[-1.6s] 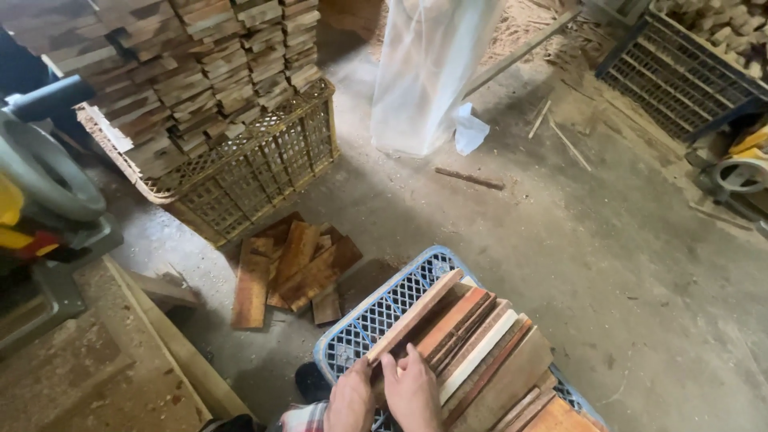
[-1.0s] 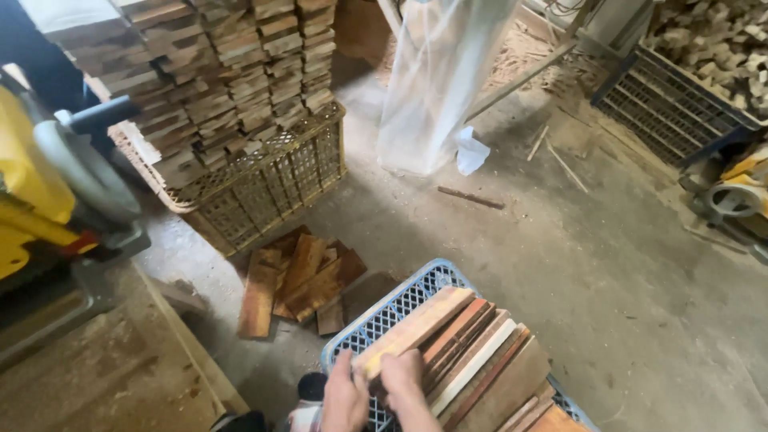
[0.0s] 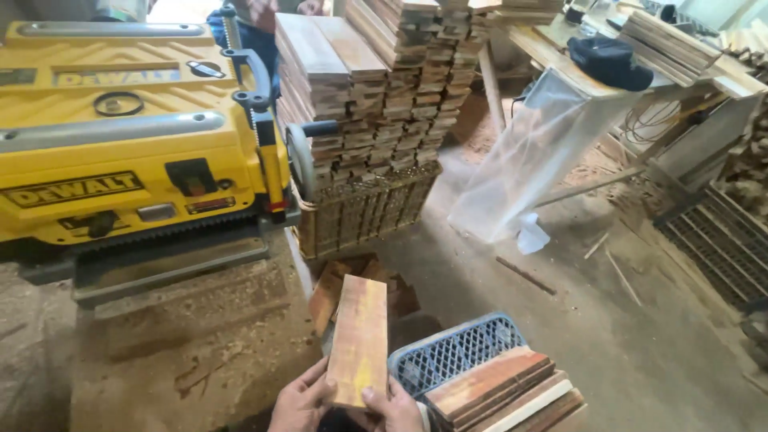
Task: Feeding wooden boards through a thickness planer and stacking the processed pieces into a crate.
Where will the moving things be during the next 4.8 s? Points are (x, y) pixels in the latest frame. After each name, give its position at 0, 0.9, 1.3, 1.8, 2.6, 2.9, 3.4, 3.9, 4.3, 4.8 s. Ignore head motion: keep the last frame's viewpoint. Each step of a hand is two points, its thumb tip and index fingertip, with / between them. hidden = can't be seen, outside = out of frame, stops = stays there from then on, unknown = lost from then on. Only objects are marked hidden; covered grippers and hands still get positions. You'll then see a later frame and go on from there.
brown board with yellow streak: (359, 341) (352, 303) stops
reddish-orange board: (486, 379) (479, 383) (471, 382) (466, 361) (379, 330) (278, 326) (247, 315) (232, 282) (225, 254) (224, 259)
left hand: (333, 379)/(333, 357) (455, 424)/(455, 409) (434, 408)/(439, 405) (439, 405)/(442, 393) (349, 376)/(341, 355) (238, 402)/(234, 373) (210, 382)/(204, 364) (216, 347)/(202, 320) (213, 290)/(206, 274) (242, 284)/(226, 260)
right hand: (365, 389)/(367, 371) (493, 429)/(492, 410) (481, 429)/(478, 403) (471, 381)/(486, 394) (396, 382)/(381, 364) (276, 422)/(294, 365) (250, 390)/(269, 343) (254, 335)/(252, 305) (233, 283)/(233, 261) (301, 186)/(302, 190)

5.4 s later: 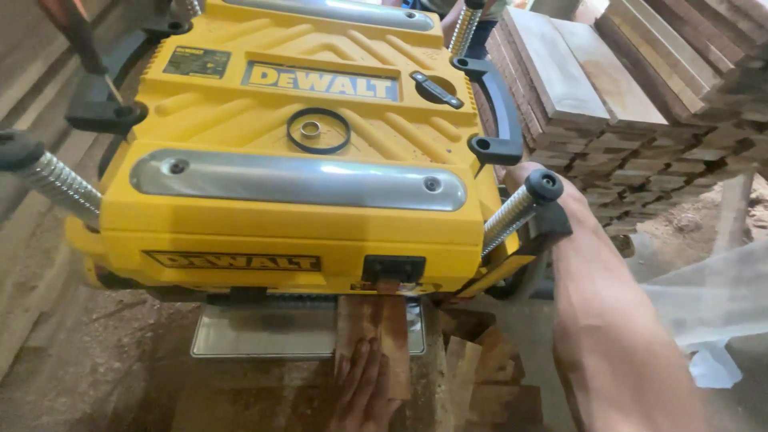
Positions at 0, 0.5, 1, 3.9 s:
reddish-orange board: (373, 340) (377, 328) (389, 323) hidden
left hand: (412, 415)/(389, 357) (376, 369)/(385, 321) (360, 361)/(343, 336) outside/(385, 413)
right hand: (535, 181)/(534, 203) (527, 331)/(562, 302) (423, 406)/(439, 364) outside

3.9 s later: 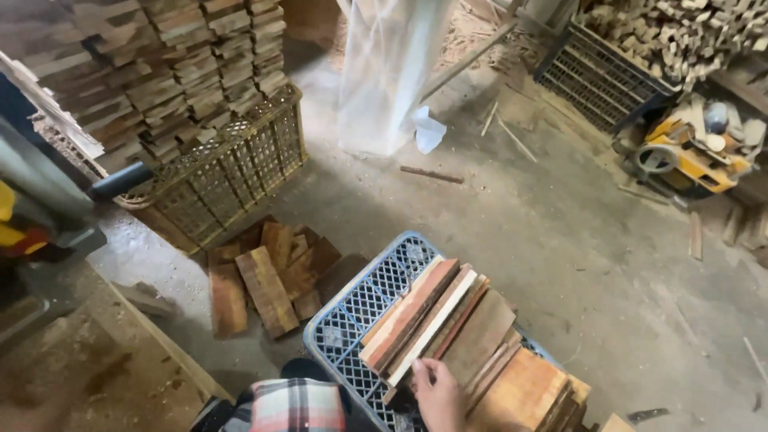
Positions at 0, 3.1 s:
pale cream board: (433, 326) outside
left hand: (108, 387)/(78, 376) outside
right hand: (416, 362)/(422, 364) outside

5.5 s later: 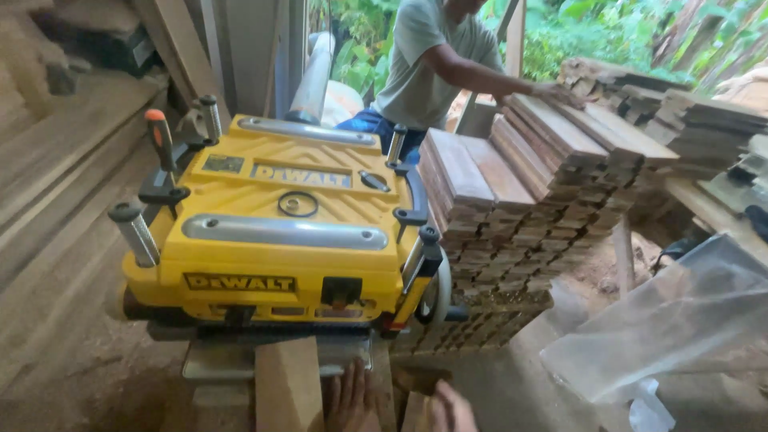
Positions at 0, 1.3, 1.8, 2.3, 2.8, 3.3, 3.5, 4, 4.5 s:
pale cream board: (289, 386) (289, 386) outside outside (341, 404) (347, 399) (338, 399) (340, 393) (347, 376)
left hand: (376, 395)/(368, 371) (387, 415)/(372, 364) outside outside outside outside outside outside/(344, 408) outside/(352, 402)
right hand: (448, 376)/(450, 360) (424, 387)/(430, 367) outside outside outside outside outside (458, 293)/(454, 291) (432, 324)/(430, 304)

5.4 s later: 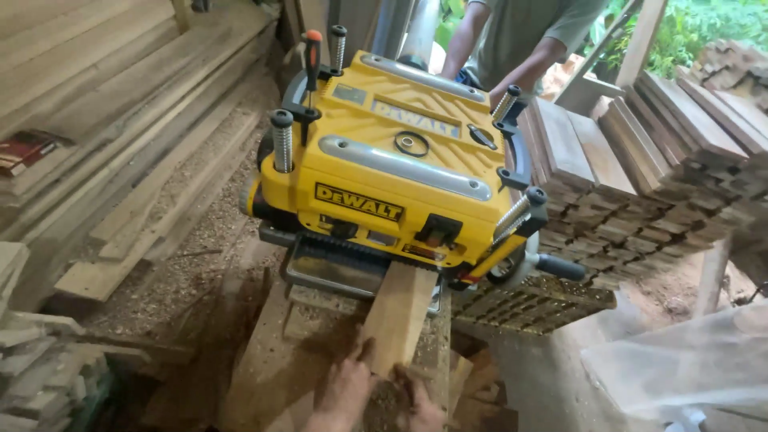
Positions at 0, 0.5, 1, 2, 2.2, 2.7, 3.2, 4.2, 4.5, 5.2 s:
pale cream board: (398, 318) (409, 321) (402, 295) (422, 279) (422, 279) (422, 279) (422, 279) (422, 279) (422, 279) hidden
left hand: (380, 377)/(373, 343) (400, 382)/(394, 346) (381, 331)/(385, 303) (403, 341)/(390, 295) (407, 346)/(391, 296) (416, 348)/(393, 296) (407, 354)/(393, 297) (432, 355)/(393, 295) (424, 348)/(394, 292) (411, 345)/(395, 292)
right hand: (399, 381)/(402, 365) (425, 388)/(422, 376) (420, 318)/(417, 328) (426, 341)/(447, 314) (417, 353)/(433, 322) (409, 352)/(433, 308) (405, 351)/(434, 306) (508, 278)/(516, 277) (533, 224)/(519, 244) (536, 208)/(526, 214)

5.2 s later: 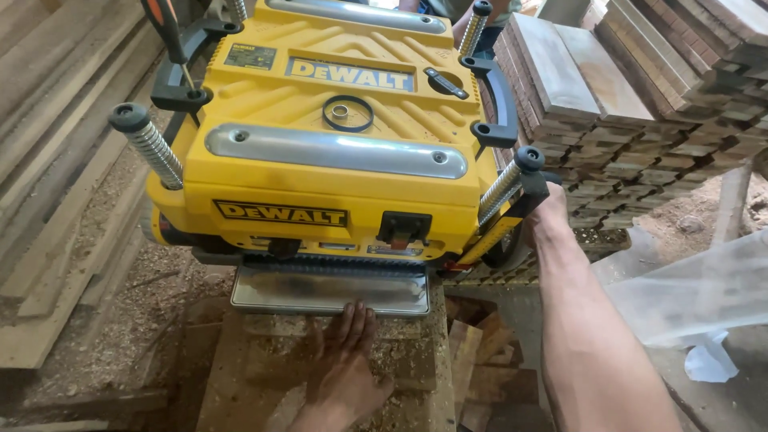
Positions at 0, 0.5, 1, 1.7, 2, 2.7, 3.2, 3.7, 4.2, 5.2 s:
grey planer handwheel with black handle: (514, 244) (515, 238) (514, 234) (516, 224) (516, 224) hidden hidden hidden hidden hidden
left hand: (397, 378)/(370, 310) (413, 375)/(373, 311) (440, 361)/(396, 305) (405, 369)/(395, 310) (411, 382)/(393, 373) outside outside outside outside outside
right hand: (535, 172)/(523, 182) (557, 211)/(510, 227) (519, 264)/(503, 267) (509, 343)/(516, 322) outside outside outside outside outside outside

